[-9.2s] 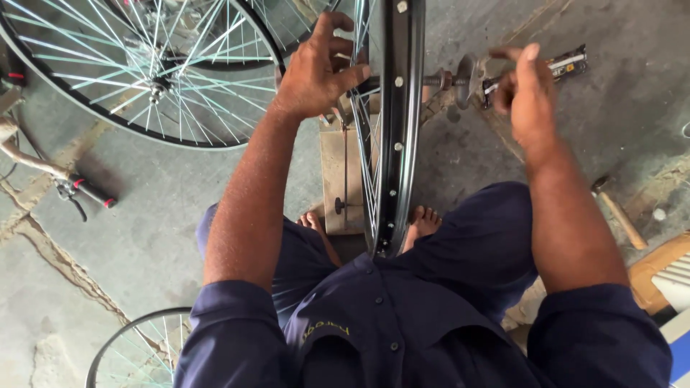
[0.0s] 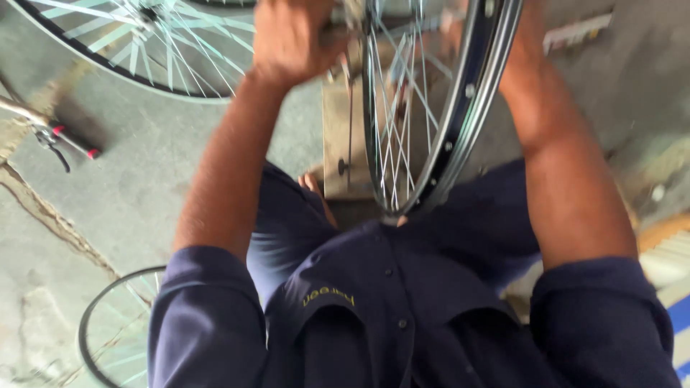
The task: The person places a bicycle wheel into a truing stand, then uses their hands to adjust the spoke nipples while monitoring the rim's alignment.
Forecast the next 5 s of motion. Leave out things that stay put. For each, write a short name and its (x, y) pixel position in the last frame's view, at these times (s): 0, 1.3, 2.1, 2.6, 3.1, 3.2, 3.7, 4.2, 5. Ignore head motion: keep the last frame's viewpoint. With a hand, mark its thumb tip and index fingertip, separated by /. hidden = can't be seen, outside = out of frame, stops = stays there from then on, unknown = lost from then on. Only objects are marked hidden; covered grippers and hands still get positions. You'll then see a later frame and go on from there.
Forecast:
black-rimmed bicycle wheel: (431, 48) (420, 33) (419, 39) (417, 41) (299, 45) (313, 51) (337, 70) (380, 69) (380, 69)
pliers with a red handle: hidden hidden hidden hidden (479, 204) (479, 204) hidden hidden (473, 109)
left hand: (336, 40)/(327, 14) (351, 39)/(350, 11) (391, 153)/(369, 110) (396, 156)/(368, 106) (287, 148)/(281, 126) (291, 152)/(289, 130) (311, 172)/(305, 156) (370, 233)/(363, 216) (288, 269)/(267, 281)

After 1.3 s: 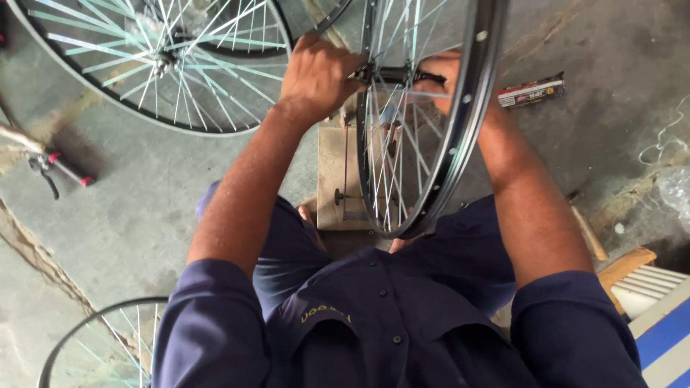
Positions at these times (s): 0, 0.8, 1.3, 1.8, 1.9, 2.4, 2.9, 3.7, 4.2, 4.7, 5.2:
black-rimmed bicycle wheel: (423, 84) (422, 88) (420, 90) (319, 87) (332, 92) (353, 108) (402, 103) stops
pliers with a red handle: hidden hidden hidden (470, 240) (470, 240) hidden hidden (470, 144) (473, 147) (480, 152) (477, 163)
left hand: (365, 85)/(365, 63) (395, 183)/(374, 146) (399, 186)/(373, 143) (298, 175)/(293, 156) (303, 178)/(301, 159) (320, 197)/(314, 183) (379, 249)/(374, 233) (293, 288)/(271, 299) (312, 304)/(299, 310) (253, 214)/(248, 210) (255, 228)/(255, 212)
right hand: (414, 84)/(420, 73) (424, 84)/(432, 70) (430, 87)/(439, 75) (494, 145)/(503, 145) (494, 197)/(499, 200) (463, 225)/(463, 228) (501, 237)/(501, 236) (481, 131)/(451, 129) (486, 133)/(460, 125) (489, 140)/(461, 134) (480, 150)/(454, 144)

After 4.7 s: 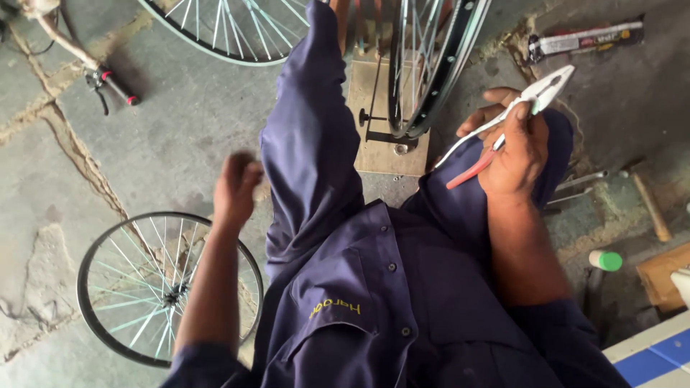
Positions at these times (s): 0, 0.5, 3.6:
black-rimmed bicycle wheel: (433, 38) (433, 38) (454, 18)
left hand: (260, 168)/(256, 164) (261, 183)/(263, 166) (401, 105)/(372, 70)
right hand: (527, 106)/(494, 97) (515, 116)/(484, 107) unknown

